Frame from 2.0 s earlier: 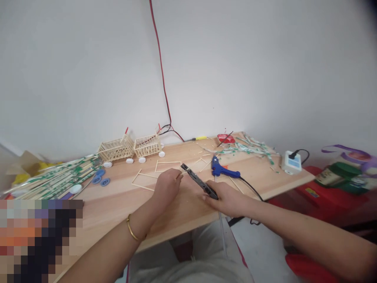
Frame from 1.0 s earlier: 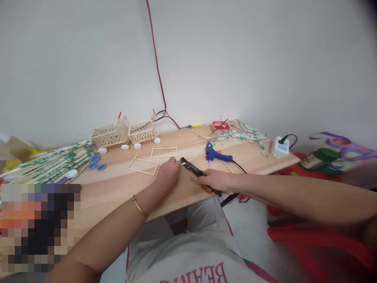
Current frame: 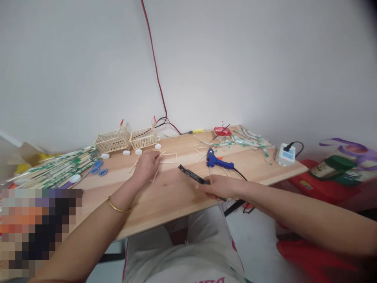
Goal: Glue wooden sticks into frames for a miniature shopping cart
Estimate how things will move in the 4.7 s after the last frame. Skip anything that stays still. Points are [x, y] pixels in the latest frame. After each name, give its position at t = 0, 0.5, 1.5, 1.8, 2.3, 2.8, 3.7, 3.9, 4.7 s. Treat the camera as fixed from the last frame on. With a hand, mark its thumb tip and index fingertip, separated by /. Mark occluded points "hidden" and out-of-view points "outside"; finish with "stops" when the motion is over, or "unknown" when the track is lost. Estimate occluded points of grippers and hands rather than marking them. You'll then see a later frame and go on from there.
black cutting pliers: [196, 177] [181, 180] [182, 187] stops
bunch of short wooden sticks: [160, 155] [150, 152] [158, 154] [157, 156] [158, 156] [165, 157] [166, 158] [169, 161] [172, 162]
left hand: [162, 156]/[162, 159] [151, 154]/[152, 156] [161, 156]/[160, 158] [161, 156]/[161, 159] [163, 159]/[163, 162] [169, 160]/[170, 163] [165, 160]/[167, 160] [168, 163]/[170, 164] [177, 166]/[176, 169]
right hand: [195, 187]/[208, 194] [193, 199]/[185, 171] [164, 157]/[167, 157] [161, 164]/[164, 160] [162, 168]/[165, 164] [166, 160]/[166, 159] [180, 160]/[184, 164] [179, 162]/[183, 166] [170, 161]/[177, 165]

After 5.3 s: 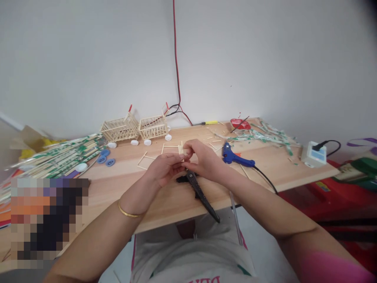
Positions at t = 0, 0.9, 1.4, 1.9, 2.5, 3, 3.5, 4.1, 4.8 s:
black cutting pliers: [196, 186] [196, 186] [197, 183] [208, 168] [197, 164] [199, 166] [213, 172] [226, 168] [217, 164]
bunch of short wooden sticks: [181, 151] [190, 154] [177, 148] [180, 148] [180, 149] [184, 151] [196, 163] [208, 159] [201, 157]
left hand: [186, 157]/[186, 158] [194, 162]/[196, 161] [181, 151]/[181, 154] [172, 149]/[176, 148] [175, 155]/[181, 150] [179, 157]/[185, 157] [198, 164]/[194, 176] [207, 164]/[205, 170] [202, 161]/[199, 167]
right hand: [186, 163]/[184, 152] [188, 156]/[191, 158] [203, 209]/[202, 172] [221, 193]/[210, 167] [201, 182]/[200, 162] [200, 179]/[204, 171] [213, 184]/[221, 187] [220, 173]/[232, 189] [215, 169]/[226, 182]

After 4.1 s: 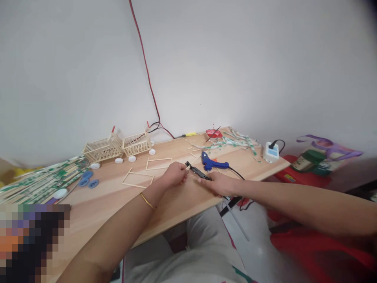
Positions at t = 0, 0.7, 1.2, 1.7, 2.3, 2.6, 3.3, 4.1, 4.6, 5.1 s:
black cutting pliers: [200, 173] [194, 171] [192, 170] [194, 171] [195, 169] [196, 170] [188, 165] [186, 179] stops
bunch of short wooden sticks: [187, 168] [182, 167] [180, 167] [182, 168] [183, 166] [182, 166] [167, 158] [167, 168] stops
left hand: [187, 172]/[186, 178] [182, 170]/[180, 177] [181, 170]/[179, 177] [182, 171]/[179, 178] [183, 169]/[180, 176] [182, 169]/[178, 174] [171, 159]/[170, 159] [169, 167]/[170, 168] [169, 168]/[169, 170] [170, 169]/[170, 171]
right hand: [196, 178]/[209, 191] [192, 175]/[205, 186] [191, 176]/[206, 186] [193, 177]/[207, 187] [193, 175]/[205, 183] [195, 177]/[207, 184] [181, 171]/[192, 164] [180, 155]/[180, 157] [170, 174]/[170, 171] [172, 176]/[170, 172]

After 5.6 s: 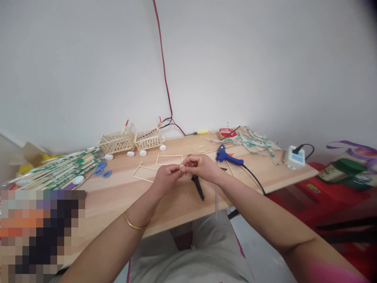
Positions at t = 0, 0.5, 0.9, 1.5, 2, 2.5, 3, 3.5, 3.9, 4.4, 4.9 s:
black cutting pliers: [197, 182] [197, 182] [197, 182] [197, 182] [197, 182] [197, 182] [197, 182] [197, 182] [197, 182] [197, 182] [195, 172]
bunch of short wooden sticks: [183, 168] [183, 176] [176, 168] [147, 168] [151, 183] [155, 181] [160, 173] [178, 167] [179, 174] [183, 176] [179, 171]
left hand: [186, 171]/[185, 176] [187, 179]/[187, 185] [180, 170]/[181, 173] [152, 171]/[150, 178] [149, 188]/[155, 183] [150, 186]/[155, 186] [164, 176]/[163, 181] [184, 169]/[183, 170] [184, 177]/[184, 179] [185, 180]/[186, 187] [179, 174]/[182, 179]
right hand: [182, 170]/[183, 167] [185, 179]/[186, 180] [185, 171]/[185, 169] [159, 169]/[159, 171] [157, 175]/[158, 177] [163, 160]/[162, 162] [207, 141]/[207, 143] [194, 152]/[192, 155] [179, 169]/[181, 171] [183, 172]/[185, 175] [193, 185]/[193, 161]

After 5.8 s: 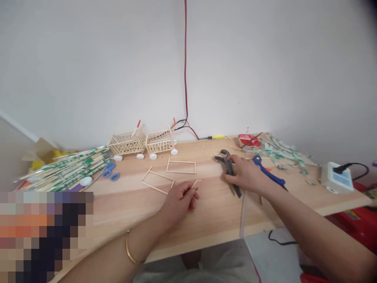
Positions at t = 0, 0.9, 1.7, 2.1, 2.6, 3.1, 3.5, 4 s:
black cutting pliers: [230, 169] [218, 159] stops
bunch of short wooden sticks: [196, 184] [197, 186] [197, 187] [196, 184] [196, 185] [196, 188] [195, 192] [202, 193]
long wooden stick: hidden hidden hidden hidden hidden [209, 169] [201, 165] [218, 170]
left hand: [198, 189]/[197, 197] [200, 192]/[201, 194] [200, 190]/[197, 202] [199, 187]/[196, 196] [200, 188]/[198, 197] [202, 192]/[199, 193] [203, 196]/[200, 196] [208, 196]/[211, 200]
right hand: [226, 175]/[228, 160] [198, 184]/[197, 186] [196, 188]/[196, 190] [242, 155]/[243, 159] [237, 151]/[238, 153] [210, 183]/[206, 185] [205, 186]/[198, 188] [203, 195]/[201, 197]

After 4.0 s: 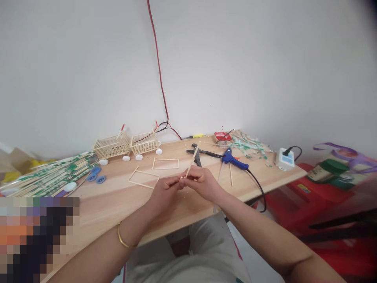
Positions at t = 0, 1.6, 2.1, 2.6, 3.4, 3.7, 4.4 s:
long wooden stick: [193, 160] [190, 167] hidden hidden [188, 158] [188, 163] [186, 164]
left hand: [185, 181]/[189, 185] [182, 191]/[184, 175] [182, 191]/[186, 178] [183, 191]/[185, 173] [182, 185]/[183, 174] [182, 187]/[182, 169] [182, 187]/[184, 174]
right hand: [181, 180]/[181, 183] [184, 188]/[189, 191] unknown

